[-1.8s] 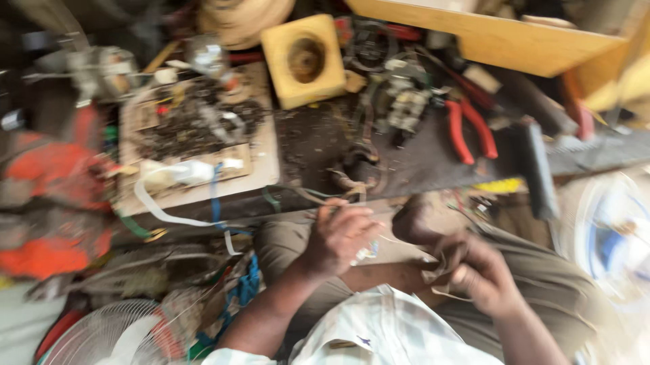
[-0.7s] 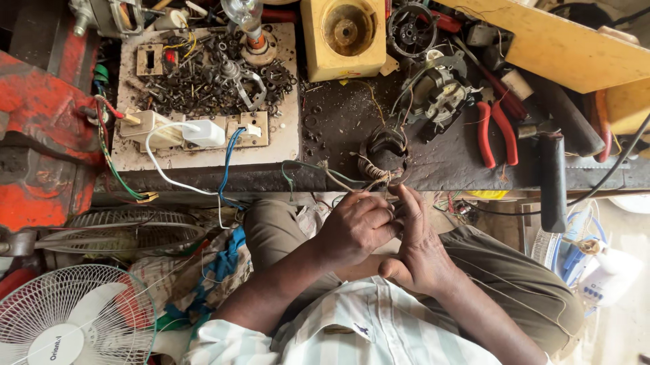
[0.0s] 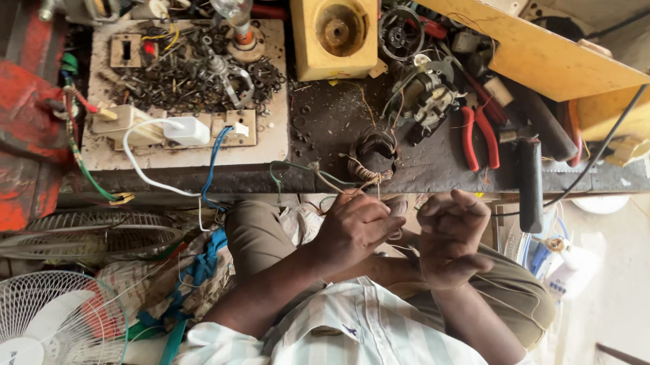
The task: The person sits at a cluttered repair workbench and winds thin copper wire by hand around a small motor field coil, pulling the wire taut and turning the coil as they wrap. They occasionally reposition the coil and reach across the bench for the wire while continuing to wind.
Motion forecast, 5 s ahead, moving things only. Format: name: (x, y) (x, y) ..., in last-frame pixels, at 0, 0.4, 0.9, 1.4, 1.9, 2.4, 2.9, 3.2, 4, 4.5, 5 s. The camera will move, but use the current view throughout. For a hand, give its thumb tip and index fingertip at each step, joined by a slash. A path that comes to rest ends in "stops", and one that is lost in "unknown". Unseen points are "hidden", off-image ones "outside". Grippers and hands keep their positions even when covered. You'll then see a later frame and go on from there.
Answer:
length of off-white binding string: (402, 246) (385, 235) (400, 243) (391, 252) (410, 245) (399, 247) (395, 247) (402, 247) (405, 244) (412, 244) (411, 248)
left hand: (392, 233)/(401, 220) (387, 231)/(387, 224) (388, 237)/(392, 225) (384, 244)/(389, 232) (382, 234)/(387, 225) (381, 229)/(381, 221) (386, 228)/(382, 221) (391, 236)/(389, 228) (381, 243)/(382, 233) (378, 245)/(378, 234) (381, 255)/(381, 244)
right hand: (492, 273)/(460, 199) (400, 315)/(410, 221) (408, 277)/(430, 216) (396, 246)/(394, 241) (436, 241)/(441, 237) (411, 251)/(416, 244) (403, 263)/(407, 256) (419, 249)/(421, 239) (422, 150)/(424, 150) (412, 158)/(407, 154) (408, 150)/(404, 148)

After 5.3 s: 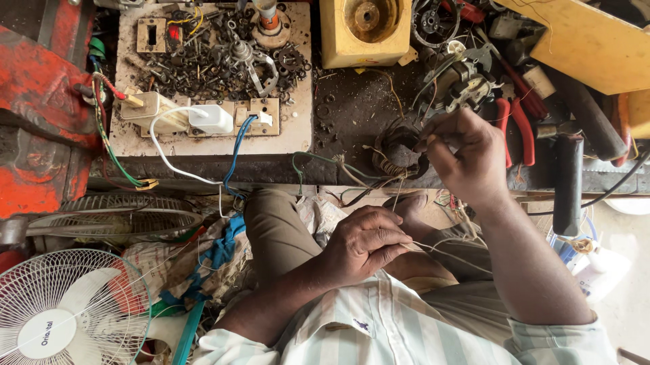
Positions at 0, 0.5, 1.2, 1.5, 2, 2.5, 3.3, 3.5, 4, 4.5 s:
length of off-white binding string: (439, 244) (439, 243) (427, 237) (424, 232) (415, 226) (400, 219) (402, 204) (401, 195) (392, 199) (383, 201)
left hand: (406, 252)/(409, 241) (404, 248)/(406, 238) (404, 217)/(415, 202) (397, 211)/(405, 194) (400, 210)/(408, 193) (398, 217)/(403, 207) (394, 238)/(403, 230) (396, 243)/(406, 235) (388, 245)/(396, 237) (389, 244)/(396, 237)
right hand: (436, 139)/(434, 138) (428, 143)/(431, 140) (413, 164)/(411, 157) (416, 165)/(411, 156) (424, 173)/(429, 159) (435, 246)/(430, 227) (436, 242)/(438, 239) (440, 228)/(440, 226) (441, 250)/(450, 245) (398, 192)/(405, 185)

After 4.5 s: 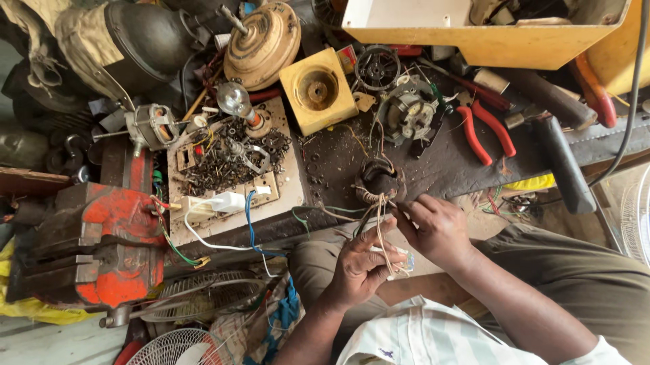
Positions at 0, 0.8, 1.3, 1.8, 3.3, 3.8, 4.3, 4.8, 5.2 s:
length of off-white binding string: (384, 228) (388, 230) (382, 228) (392, 225) (381, 224) (385, 224) (388, 197) (377, 192) (377, 186)
left hand: (401, 266)/(403, 258) (398, 266)/(401, 259) (394, 265)/(395, 257) (393, 258)/(393, 250) (385, 257)/(386, 250) (400, 261)/(398, 251) (379, 216)/(374, 191) (381, 218)/(371, 198) (381, 219)/(383, 201)
right hand: (396, 217)/(400, 208) (461, 263)/(466, 253) (393, 221)/(398, 213) (451, 279)/(449, 272) (429, 265)/(426, 251) (394, 239)/(391, 223) (399, 222)/(394, 214) (388, 192)/(383, 185) (386, 190)/(380, 180)

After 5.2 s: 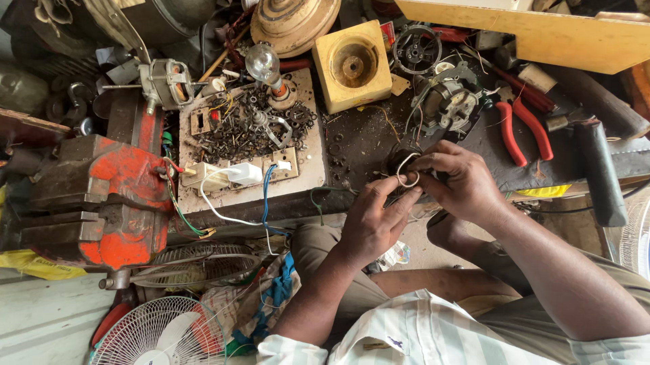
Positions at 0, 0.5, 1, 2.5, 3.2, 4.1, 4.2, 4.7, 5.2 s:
small dark motor field coil with lead wires: (408, 166) (405, 170) (403, 171) (425, 213) (416, 177) (411, 169) (408, 167) (418, 174) (413, 178)
length of off-white binding string: (407, 174) (409, 184) (407, 182) (464, 333) (440, 290) (428, 225) (435, 234) (451, 269) (429, 281)
left hand: (407, 209)/(415, 190) (406, 206)/(419, 186) (399, 205)/(416, 186) (452, 248)/(460, 240) (425, 208)/(430, 204) (411, 194)/(416, 184) (414, 192)/(419, 184) (428, 202)/(435, 194) (423, 211)/(432, 205)
right hand: (416, 179)/(411, 168) (427, 218)/(436, 210) (405, 219)/(418, 214) outside outside (427, 249)/(429, 250) (434, 255)/(432, 255) (457, 301)/(464, 309) (426, 323)/(434, 326)

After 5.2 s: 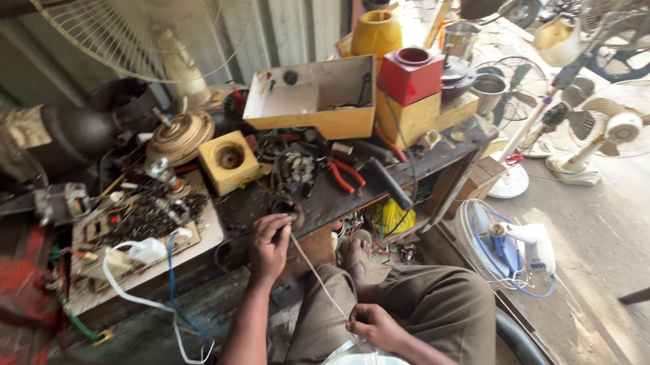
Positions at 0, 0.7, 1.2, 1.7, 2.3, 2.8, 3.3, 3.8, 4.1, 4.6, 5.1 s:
small dark motor field coil with lead wires: (284, 211) (278, 211) (280, 211) (279, 230) (286, 217) (283, 203) (285, 207) (284, 204) (275, 204) stops
length of off-white binding string: (317, 276) (309, 270) (319, 279) (313, 292) (315, 287) (339, 259) (338, 242) (343, 247) (327, 226) (334, 249) (357, 238)
left hand: (291, 220)/(293, 212) (285, 225)/(287, 216) (286, 225)/(289, 217) (288, 228)/(293, 218) (294, 223)/(296, 217) (288, 223)/(284, 212) (287, 227)/(279, 211) (287, 225)/(281, 211) (287, 224)/(281, 211) stops
right hand: (333, 322)/(340, 324) (326, 320)/(334, 324) (338, 322)/(346, 326) (341, 350)/(348, 350) (346, 350)/(349, 350) (406, 293)/(409, 297) (391, 256)/(395, 261) (399, 265)/(406, 267) (378, 234)/(383, 236) (300, 248)/(304, 250) (300, 244)/(303, 245)

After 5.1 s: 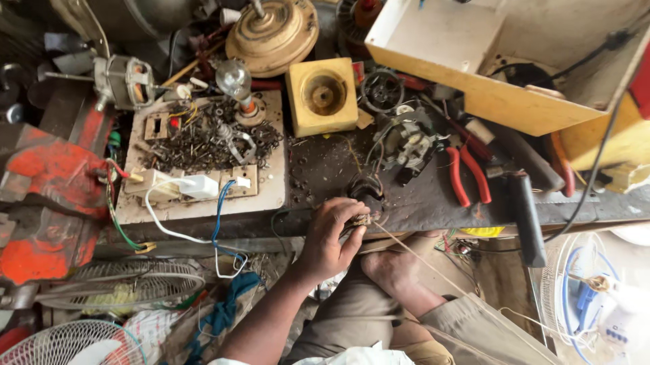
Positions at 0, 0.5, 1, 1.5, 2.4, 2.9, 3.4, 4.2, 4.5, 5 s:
length of off-white binding string: (447, 281) (432, 271) (390, 233) (389, 239) (388, 246) stops
left hand: (362, 227)/(362, 206) (366, 238)/(360, 210) (322, 252)/(311, 235) (367, 227)/(349, 185) (357, 180)/(358, 172) (364, 179)/(362, 168) (361, 176)/(358, 167) (365, 183)/(365, 173) stops
right hand: (368, 235)/(370, 238) (360, 241)/(363, 242) (381, 260)/(383, 259) (410, 250)/(413, 245) (377, 188)/(378, 177) (378, 185)/(379, 175) (378, 184)/(379, 175) (383, 184)/(386, 179) stops

